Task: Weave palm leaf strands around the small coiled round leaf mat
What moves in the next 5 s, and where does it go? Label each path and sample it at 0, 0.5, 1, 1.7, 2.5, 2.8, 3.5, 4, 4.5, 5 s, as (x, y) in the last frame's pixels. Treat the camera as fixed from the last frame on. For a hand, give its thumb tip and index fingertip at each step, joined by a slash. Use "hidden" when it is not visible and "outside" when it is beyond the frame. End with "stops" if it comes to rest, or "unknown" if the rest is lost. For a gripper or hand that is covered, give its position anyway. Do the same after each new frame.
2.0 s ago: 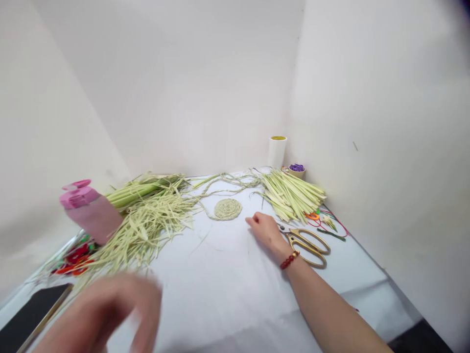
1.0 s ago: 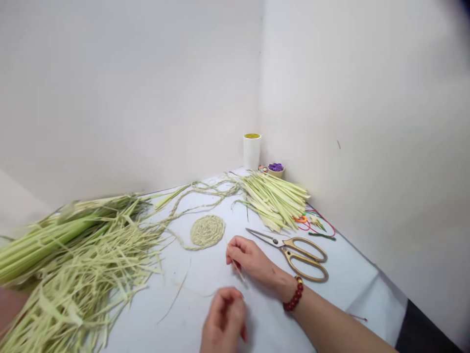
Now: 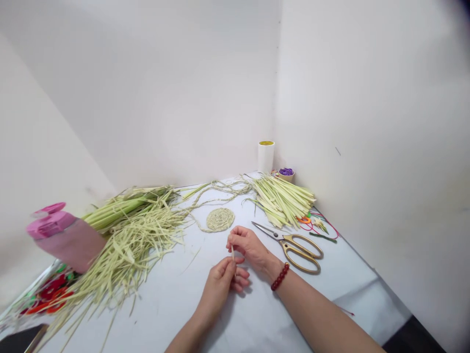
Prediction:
pale green palm leaf strip: hidden hidden hidden hidden (285, 199) (243, 213) (218, 241) (216, 241) (205, 248) (206, 246)
left hand: (239, 258)/(243, 262) (249, 267)/(241, 277) (225, 263)/(230, 268) (251, 254)/(250, 268) (246, 249)/(243, 263) (239, 240)/(242, 237) (213, 231)/(210, 240) (196, 230)/(205, 246) (171, 230)/(178, 242) (162, 230)/(170, 241)
right hand: (230, 240)/(232, 240) (230, 237)/(233, 242) (229, 236)/(233, 238) (267, 218)/(268, 219) (279, 196)/(284, 201) (249, 217)/(253, 229) (230, 250)/(232, 251) (235, 234)/(239, 248) (230, 250)/(236, 255) (231, 245)/(237, 252)

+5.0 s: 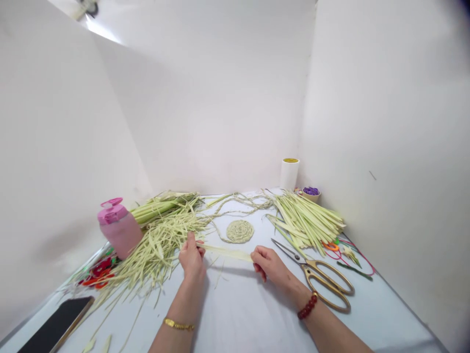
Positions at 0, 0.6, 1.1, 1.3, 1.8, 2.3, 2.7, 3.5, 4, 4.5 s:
pale green palm leaf strip: (227, 253) (245, 237) (239, 237) (244, 238) (251, 239) (252, 240) (251, 242) (262, 235) stops
left hand: (191, 230)/(195, 242) (252, 249)/(249, 254) (252, 253)/(248, 260) (252, 256)/(249, 262) (252, 256)/(249, 261) (254, 256)/(250, 262) (256, 258)/(251, 267) (258, 254)/(250, 259) stops
right hand: (251, 257)/(257, 266) (250, 251)/(254, 255) (253, 253)/(256, 257) (252, 257)/(256, 257) (256, 262)/(257, 262) (257, 261)/(259, 263) (256, 263)/(256, 265) (256, 257)/(255, 254) (259, 257)/(259, 254) (258, 259)/(257, 258)

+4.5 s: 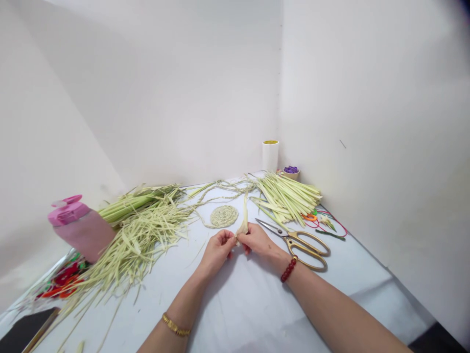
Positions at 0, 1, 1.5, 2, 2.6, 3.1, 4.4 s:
pale green palm leaf strip: (245, 217) (253, 230) (252, 229) (253, 234) (224, 220) (239, 225) (236, 224)
left hand: (239, 237)/(234, 242) (247, 244)/(242, 247) (241, 244)/(237, 248) (242, 245)/(239, 249) (235, 235)/(232, 239) stops
right hand: (241, 240)/(240, 239) (259, 213)/(259, 214) (267, 205)/(267, 205) (273, 203)/(266, 207) (238, 226)/(239, 228) (238, 235)/(241, 240) (238, 238)/(240, 241)

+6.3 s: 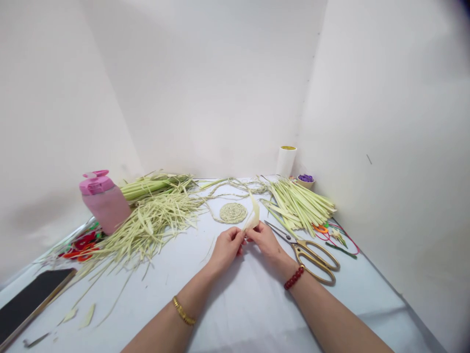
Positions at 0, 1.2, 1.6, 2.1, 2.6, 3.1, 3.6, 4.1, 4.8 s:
pale green palm leaf strip: (254, 215) (261, 225) (263, 224) (263, 223) (263, 225) (262, 225) (267, 226) (268, 231) (255, 238)
left hand: (246, 232)/(245, 243) (251, 237)/(248, 247) (250, 237)/(247, 248) (248, 235)/(245, 246) (248, 235)/(244, 246) (237, 232)/(242, 233) (233, 224)/(235, 230) (244, 237)/(248, 230) (259, 242)/(254, 249)

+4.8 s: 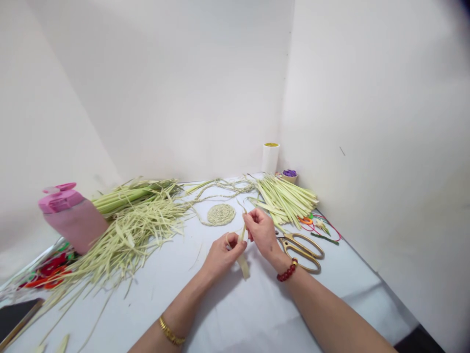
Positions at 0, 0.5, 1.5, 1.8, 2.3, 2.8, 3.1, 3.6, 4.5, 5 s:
short thin pale stick: hidden (232, 242) hidden hidden hidden (222, 242) (223, 236) (226, 238) (232, 240) (230, 238)
pale green palm leaf strip: (242, 239) (242, 238) (231, 229) (226, 225) (225, 225) (231, 223) (233, 222) (235, 221) (245, 218) (243, 219)
left hand: (246, 243)/(242, 250) (242, 248)/(241, 253) (233, 237)/(230, 240) (233, 239)/(229, 243) (233, 236)/(229, 243) (234, 235)/(230, 239) (237, 236)/(230, 240) (238, 237)/(231, 245) (245, 243)/(237, 248) (244, 242)/(236, 246)
right hand: (245, 214)/(250, 223) (248, 213)/(249, 220) (238, 235)/(240, 242) (238, 238)/(240, 243) (237, 236)/(241, 241) (234, 235)/(236, 239) (236, 237)/(237, 237) (239, 237)/(240, 238) (245, 225)/(247, 226) (241, 225)/(242, 225)

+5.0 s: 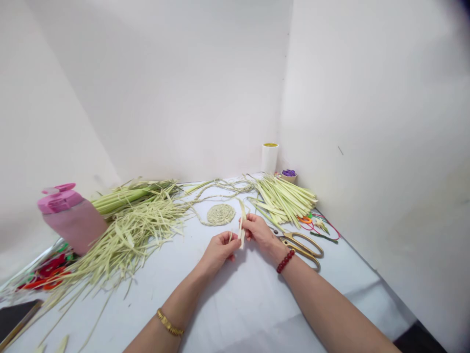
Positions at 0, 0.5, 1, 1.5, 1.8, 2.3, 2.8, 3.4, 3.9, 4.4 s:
short thin pale stick: (231, 237) (235, 239) (236, 240) (228, 232) (224, 241) (221, 245) (217, 251) hidden hidden hidden
pale green palm leaf strip: (243, 218) (248, 225) (250, 229) (251, 228) (257, 226) (253, 231) (258, 231) (241, 244) (245, 237) (248, 235)
left hand: (244, 241)/(236, 245) (246, 244)/(238, 248) (246, 245)/(240, 249) (238, 232)/(231, 239) (232, 230)/(228, 236) (226, 231)/(221, 237) (228, 234)/(226, 241) (232, 231)/(228, 216) (226, 226)/(229, 237) (224, 228)/(225, 238)
right hand: (241, 224)/(242, 224) (250, 215)/(248, 215) (253, 212)/(251, 212) (252, 210)/(251, 214) (249, 212)/(249, 215) (251, 214)/(251, 215) (259, 213)/(259, 217) (237, 234)/(238, 242) (240, 230)/(240, 236) (242, 227)/(242, 231)

